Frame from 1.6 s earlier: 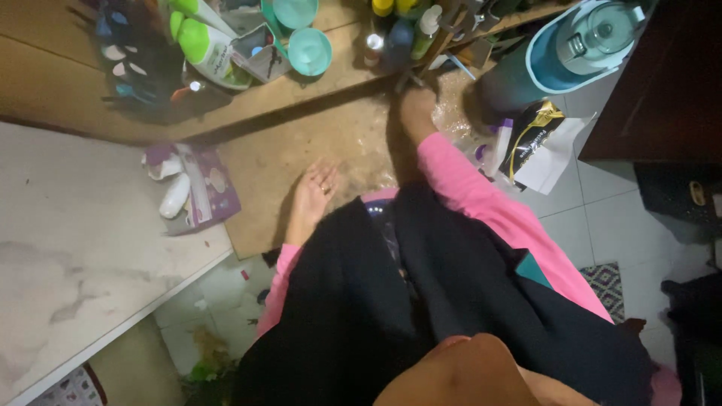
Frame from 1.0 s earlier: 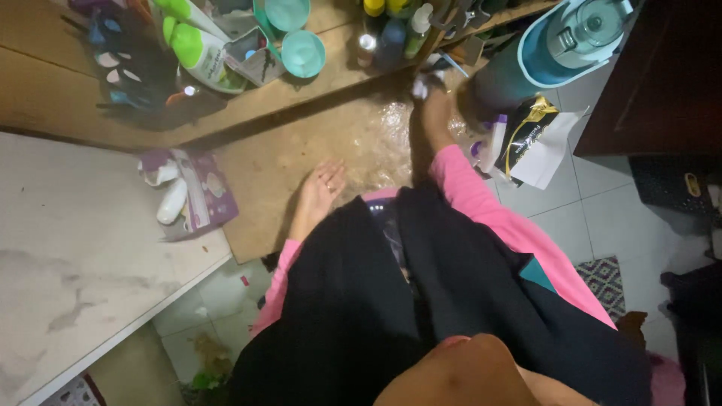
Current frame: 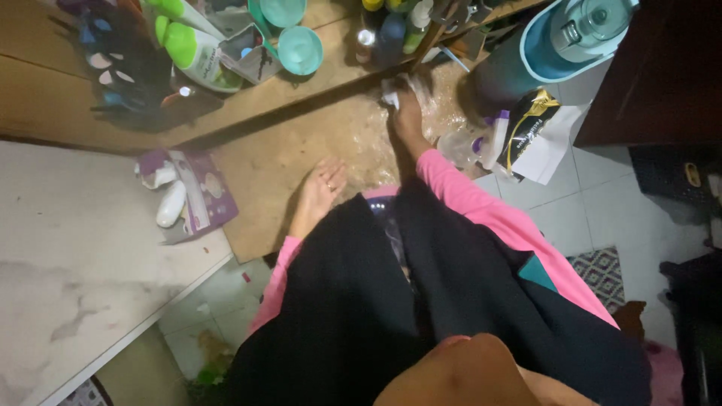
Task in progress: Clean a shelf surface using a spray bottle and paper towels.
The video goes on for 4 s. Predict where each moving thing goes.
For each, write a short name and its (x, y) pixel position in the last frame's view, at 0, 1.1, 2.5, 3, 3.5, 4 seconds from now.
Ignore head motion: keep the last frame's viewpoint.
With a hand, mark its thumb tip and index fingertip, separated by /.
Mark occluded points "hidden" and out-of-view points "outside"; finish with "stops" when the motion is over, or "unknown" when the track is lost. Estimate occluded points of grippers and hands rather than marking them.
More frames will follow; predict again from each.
small crumpled white paper towel: (390, 97) (418, 91) (399, 96) (402, 103) (387, 88) (406, 106)
left hand: (321, 165)/(332, 156) (321, 166)/(332, 158) (323, 168)/(335, 161) (331, 158)/(341, 151) (351, 128)/(358, 122) (347, 125)/(354, 117)
right hand: (391, 92)/(389, 81) (431, 92)/(429, 88) (391, 101)/(397, 98) (403, 106)/(403, 109) (392, 82)/(390, 81) (410, 101)/(405, 96)

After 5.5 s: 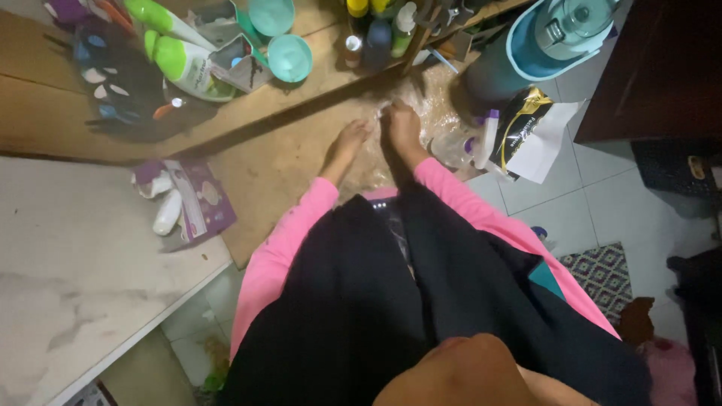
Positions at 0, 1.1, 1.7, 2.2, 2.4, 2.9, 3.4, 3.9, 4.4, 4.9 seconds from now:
small crumpled white paper towel: (386, 106) (393, 101) (384, 106) (355, 127) (318, 131) (181, 157) (153, 184) (146, 174) stops
white paper towel sheet: (544, 143) (544, 143) (544, 143) (544, 143) (544, 143) (544, 143) (544, 143) (544, 143) (544, 143) (530, 116)
left hand: (364, 129)/(367, 122) (355, 133)/(360, 126) (357, 133)/(361, 126) (334, 150)/(339, 142) (321, 160)/(322, 155) (264, 191)/(264, 181) (242, 203)/(240, 190) (281, 182)/(278, 176) (362, 147)/(368, 140) (420, 141)/(427, 131)
right hand: (387, 113)/(387, 113) (399, 104)/(396, 97) (386, 117)/(383, 115) (354, 130)/(350, 129) (313, 139)/(306, 136) (159, 178)/(156, 181) (142, 208)/(143, 207) (170, 195)/(168, 188) (448, 120)/(450, 113) (517, 132)/(532, 122)

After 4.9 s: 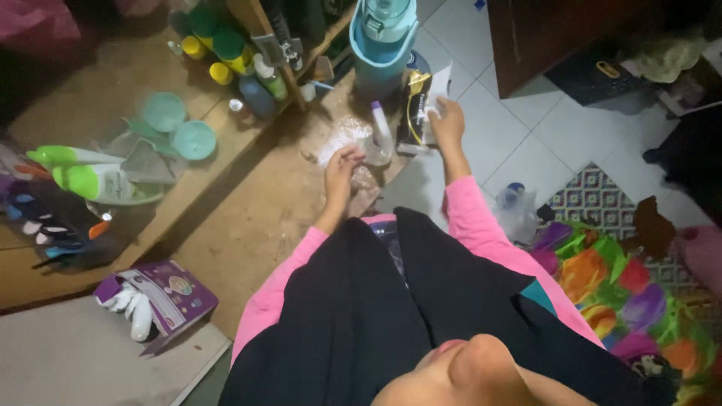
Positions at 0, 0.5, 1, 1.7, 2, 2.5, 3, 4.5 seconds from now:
white paper towel sheet: (440, 92) (442, 72) (315, 189) (319, 118) (317, 109) (322, 114) (317, 109) (308, 120)
left hand: (352, 158)/(355, 148) (321, 152)/(320, 140) (304, 172)/(312, 167) (295, 189)/(299, 183) (287, 204)/(291, 197) (290, 199)/(295, 193) (289, 203)/(294, 197) (286, 198)/(280, 181)
right hand: (434, 111)/(441, 97) (433, 74)/(429, 55) (308, 182)/(293, 161) (323, 100)/(323, 92) (319, 102)/(316, 96) (325, 112)/(322, 106) (325, 101)/(323, 93) (317, 116)/(316, 110)

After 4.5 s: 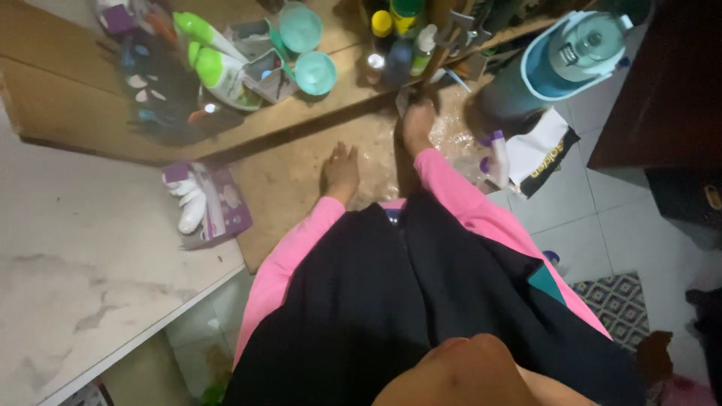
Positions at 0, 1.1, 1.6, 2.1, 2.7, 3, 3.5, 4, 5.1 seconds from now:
white paper towel sheet: (404, 101) (391, 109) (418, 118) (407, 122) (337, 139) (359, 149) (398, 123) (416, 126) (378, 140)
left hand: (350, 165)/(351, 147) (353, 169)/(358, 146) (352, 166)/(353, 146) (353, 170)/(357, 149) (321, 156)/(319, 152) (339, 160)/(335, 150) (373, 177)/(377, 155) (360, 157)/(361, 137) (373, 155)/(380, 143)
right hand: (416, 102)/(416, 95) (391, 121)/(398, 121) (421, 129)/(420, 122) (414, 132)/(414, 127) (342, 147)/(340, 144) (368, 156)/(363, 154) (408, 130)/(403, 124) (418, 136)/(419, 130) (391, 142)/(388, 135)

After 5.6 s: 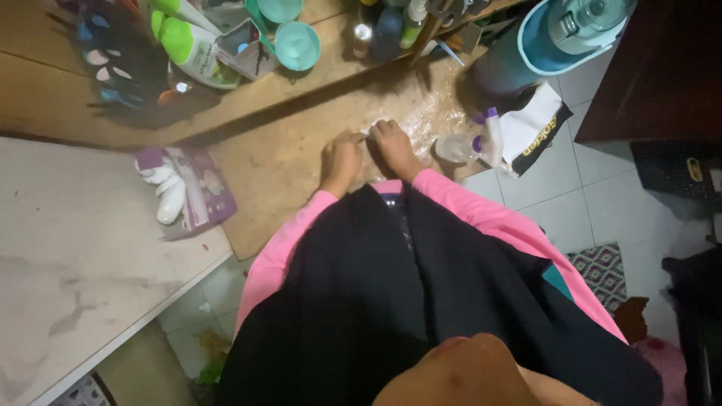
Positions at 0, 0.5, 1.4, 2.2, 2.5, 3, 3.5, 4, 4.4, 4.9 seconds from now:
white paper towel sheet: (376, 126) (389, 119) (371, 117) (390, 129) (377, 139) (383, 130) (390, 128) (392, 124) (366, 141) (360, 148)
left hand: (355, 144)/(364, 136) (353, 147)/(361, 135) (359, 147)/(365, 136) (360, 152)/(366, 143) (362, 156)/(370, 141) (373, 158)/(376, 136) (374, 153)/(376, 135) (353, 163)/(351, 148) (350, 161)/(344, 149) (347, 164)/(344, 151)
right hand: (374, 138)/(373, 130) (395, 117)/(397, 113) (371, 119)/(375, 116) (398, 127)/(392, 122) (382, 143)/(381, 141) (385, 132)/(383, 129) (390, 128)/(389, 126) (391, 120)/(391, 120) (369, 139)/(368, 138) (366, 145)/(365, 146)

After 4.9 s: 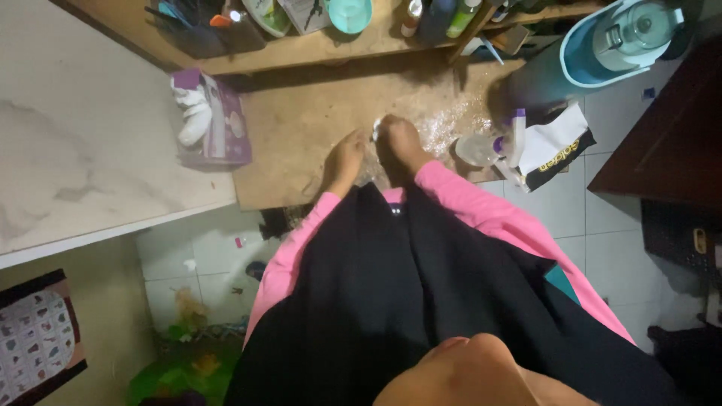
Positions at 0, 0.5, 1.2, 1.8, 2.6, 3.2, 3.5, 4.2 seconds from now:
white paper towel sheet: (376, 130) (389, 122) (402, 109) (377, 139) (377, 138) (389, 134) (383, 139) (336, 120)
left hand: (359, 142)/(359, 129) (363, 141)/(361, 130) (362, 144)/(360, 132) (367, 145)/(366, 134) (365, 151)/(363, 137) (363, 153)/(364, 140) (371, 150)/(368, 134) (334, 129)/(329, 119)
right hand: (382, 128)/(380, 129) (395, 122)/(392, 121) (402, 108)/(397, 107) (377, 148)/(378, 149) (375, 141)/(378, 140) (389, 131)/(388, 132) (388, 137)/(384, 132) (345, 121)/(342, 117)

